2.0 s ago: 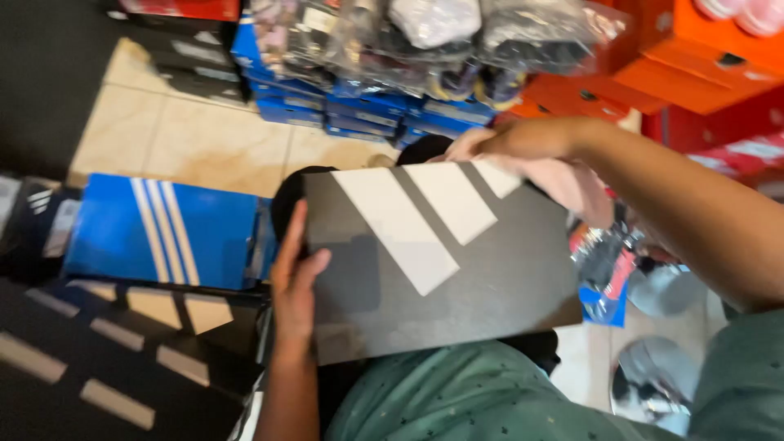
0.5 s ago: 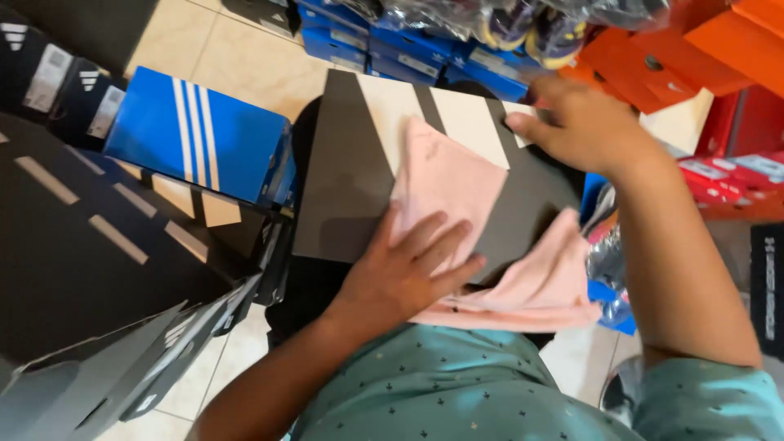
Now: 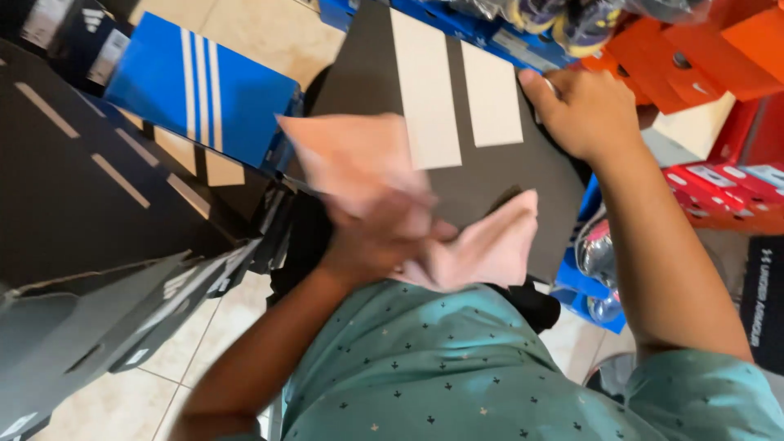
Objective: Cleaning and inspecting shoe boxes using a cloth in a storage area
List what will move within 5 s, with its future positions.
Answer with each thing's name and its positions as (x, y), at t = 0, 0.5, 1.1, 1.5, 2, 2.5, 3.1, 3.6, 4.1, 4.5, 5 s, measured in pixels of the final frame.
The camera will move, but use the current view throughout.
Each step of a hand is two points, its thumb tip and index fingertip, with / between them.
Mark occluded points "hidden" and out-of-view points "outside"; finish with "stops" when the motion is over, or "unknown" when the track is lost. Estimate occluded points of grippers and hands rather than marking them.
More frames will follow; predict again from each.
pink cloth: (398, 208) (540, 236) (325, 194) (314, 187) (349, 188) (310, 132) (438, 189) (517, 177) (644, 193) (611, 197) (467, 6)
black Adidas shoe box with white stripes: (447, 147) (433, 124) (462, 137) (488, 156) (509, 179) (477, 175) (459, 180) (443, 191) (473, 187) (456, 140) outside
left hand: (416, 248)/(438, 230) (505, 254)/(544, 268) (297, 106)/(329, 80) (380, 104)/(389, 91) (410, 116)/(416, 111) (419, 261)/(408, 228) (356, 167)/(370, 117) (341, 179)/(344, 114) (314, 225)/(327, 170) (286, 165)/(309, 120) outside
right hand: (531, 78)/(545, 99) (536, 80)/(558, 107) (550, 93)/(563, 120) (584, 107)/(592, 138) (601, 125)/(603, 154) (542, 92)/(556, 112) (477, 252)/(475, 227) (548, 211)/(524, 190) (625, 245)/(592, 240) (593, 208)/(575, 183) outside/(408, 13)

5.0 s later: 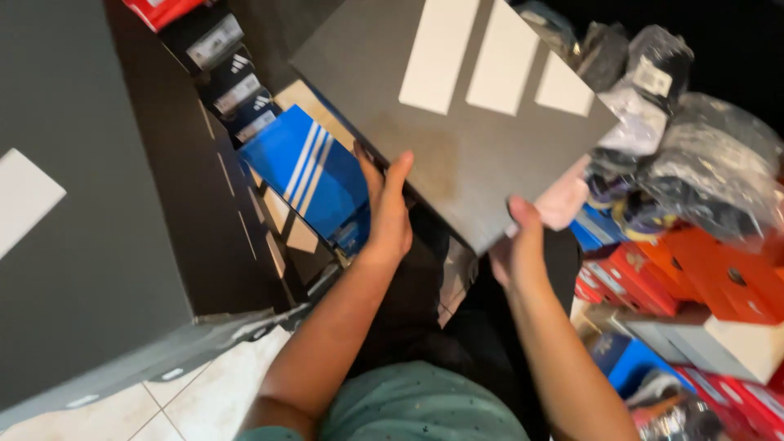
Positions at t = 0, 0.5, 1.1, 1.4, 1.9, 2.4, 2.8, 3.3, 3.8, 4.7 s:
pink cloth: (561, 200) (461, 118) (417, 87) (373, 84) (372, 119) (373, 122) (380, 124) (382, 124) (396, 71) (387, 303)
black Adidas shoe box with white stripes: (453, 104) (364, 25) (297, 68) (290, 78) (304, 112) (306, 109) (306, 115) (305, 115) (307, 81) hidden
small black Adidas shoe box with white stripes: (80, 208) (80, 208) (80, 208) (80, 208) (80, 208) (80, 208) (80, 208) (80, 208) (80, 208) (184, 199)
left hand: (409, 149)/(356, 137) (338, 55)/(347, 71) (287, 94)/(298, 96) (284, 89)/(275, 112) (297, 120)/(279, 135) (359, 125)/(355, 106) (338, 133)/(338, 108) (352, 126)/(336, 112) (381, 75)/(368, 61) outside
right hand: (511, 180)/(508, 182) (459, 121)/(466, 121) (412, 95)/(412, 86) (371, 95)/(372, 94) (373, 126)/(371, 124) (376, 131)/(370, 130) (383, 134)/(378, 134) (385, 133)/(380, 134) (399, 68)/(395, 59) (379, 198)/(326, 158)

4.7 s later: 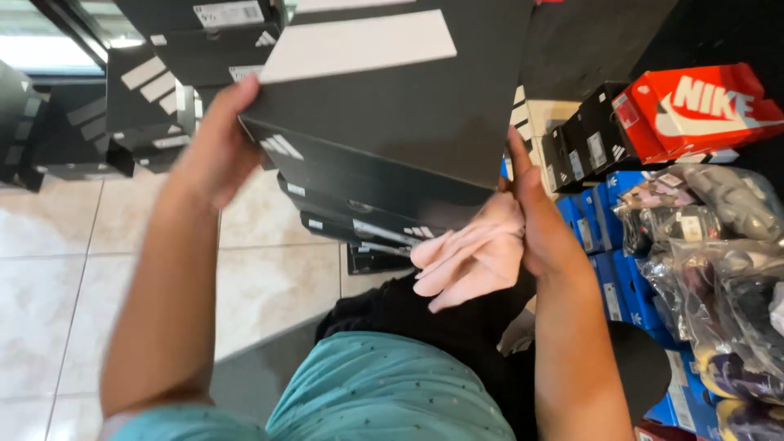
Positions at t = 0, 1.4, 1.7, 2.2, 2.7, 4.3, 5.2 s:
pink cloth: (475, 255) (589, 319) (591, 316) (606, 271) (549, 191) (546, 187) (451, 255)
small black Adidas shoe box with white stripes: (386, 104) (562, 188) (558, 187) (571, 142) (532, 80) (490, 99) (490, 99)
left hand: (254, 85)/(282, 64) (505, 212)/(501, 181) (503, 179)/(501, 195) (533, 141)/(530, 158) (517, 78)/(509, 86) (528, 130)/(533, 115) (309, 151)/(292, 103)
right hand: (540, 173)/(510, 134) (627, 266)/(615, 239) (629, 269)/(616, 241) (666, 229)/(667, 220) (555, 158)/(554, 149) (552, 168)/(549, 155) (480, 203)/(453, 177)

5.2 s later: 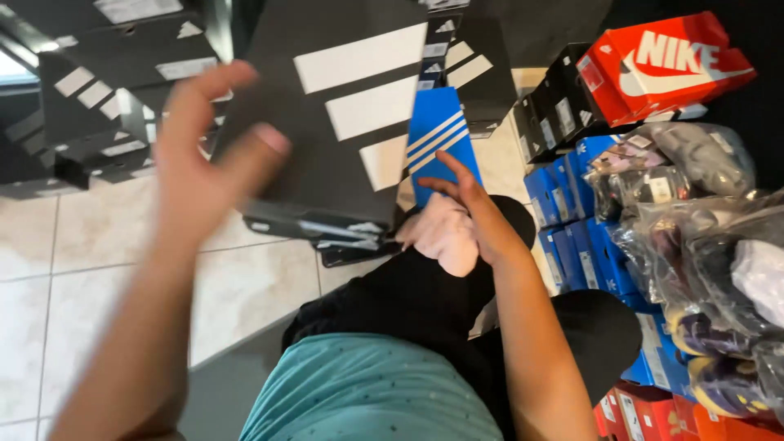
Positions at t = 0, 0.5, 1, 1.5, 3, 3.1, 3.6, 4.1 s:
pink cloth: (443, 233) (429, 247) (501, 297) (565, 259) (544, 141) (540, 122) (539, 158) (487, 186)
black Adidas shoe box with white stripes: (331, 116) (360, 105) (505, 142) (573, 122) (510, 20) (525, 5) outside outside
black Adidas shoe box with white stripes: (318, 229) (318, 229) (318, 229) (318, 229) (318, 229) (318, 229) (318, 229) (357, 98)
left hand: (287, 140)/(263, 87) (279, 171)/(276, 131) (428, 211)/(418, 153) (515, 142)/(492, 127) (472, 48)/(473, 16) (497, 67)/(509, 41) (519, 94)/(513, 94) (332, 98)/(307, 42)
right hand: (470, 179)/(441, 150) (437, 187)/(430, 181) (564, 266)/(532, 246) (639, 207)/(617, 204) (558, 116)/(555, 106) (552, 121)/(552, 106) (544, 130)/(542, 117) (487, 148)/(478, 131)

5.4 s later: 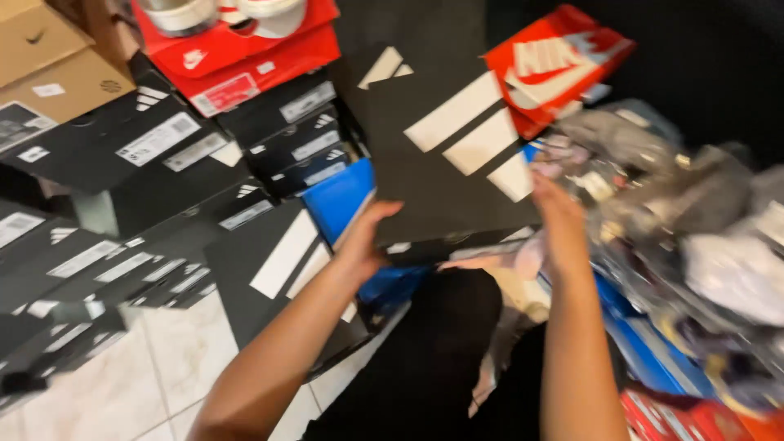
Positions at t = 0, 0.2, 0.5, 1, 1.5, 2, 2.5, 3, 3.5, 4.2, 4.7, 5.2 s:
pink cloth: (508, 261) (522, 207) (484, 197) (452, 202) (455, 203) (456, 200) (414, 240) (388, 280) (442, 241) (531, 175) (484, 108) (475, 134)
black Adidas shoe box with white stripes: (453, 153) (460, 106) (419, 80) (404, 63) (398, 75) (398, 75) (418, 74) stops
black Adidas shoe box with white stripes: (276, 282) (276, 282) (276, 282) (276, 282) (276, 282) (276, 282) (313, 278) (304, 271) (365, 229) (453, 49) (434, 18) (411, 32)
left hand: (394, 195)/(388, 191) (422, 135)/(409, 146) (403, 108)/(378, 115) (431, 113)/(420, 81) (398, 105)/(398, 75) (384, 104)/(389, 70) (305, 253)/(279, 218) (269, 332)/(254, 312) (292, 304)/(281, 257) (410, 76)/(386, 76) (452, 59)/(447, 20) (404, 46)/(423, 12)
right hand: (535, 186)/(527, 171) (544, 171)/(537, 159) (479, 158)/(477, 146) (451, 170)/(445, 161) (451, 173)/(445, 163) (452, 171)/(445, 162) (397, 242)/(389, 224) (342, 311)/(361, 282) (407, 291)/(416, 278) (516, 166)/(528, 149) (473, 102)/(487, 71) (472, 106)/(480, 82)

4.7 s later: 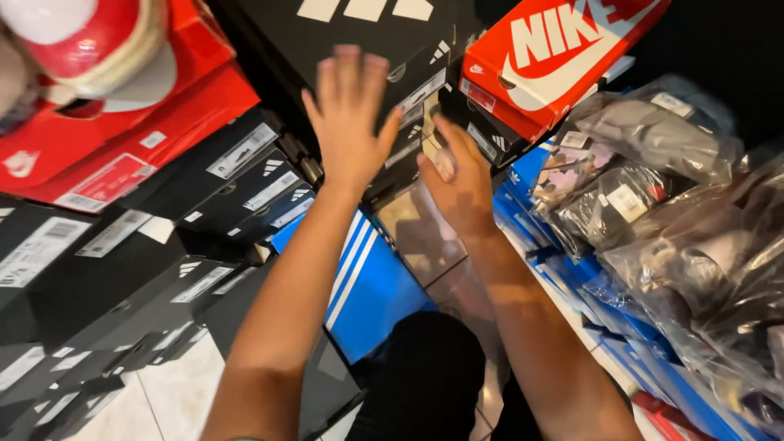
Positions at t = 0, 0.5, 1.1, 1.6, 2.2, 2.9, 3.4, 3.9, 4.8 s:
pink cloth: (441, 169) (435, 199) (403, 345) (345, 440) (363, 411) outside outside outside outside
black Adidas shoe box with white stripes: (361, 43) (344, 56) hidden hidden hidden hidden hidden hidden hidden
black Adidas shoe box with gray stripes: (312, 367) (312, 367) (312, 367) (303, 296) (306, 332) (286, 358) (260, 425) (453, 380) (473, 404)
left hand: (390, 104)/(371, 57) (332, 81)/(346, 37) (298, 309)/(271, 284) (269, 374)/(270, 366) (223, 413)/(262, 393) outside/(207, 419) outside outside outside/(385, 440)
right hand: (425, 162)/(437, 121) (427, 162)/(432, 131) (408, 319)/(407, 268) (344, 409)/(337, 377) (332, 383)/(342, 341) outside/(314, 380) outside outside outside

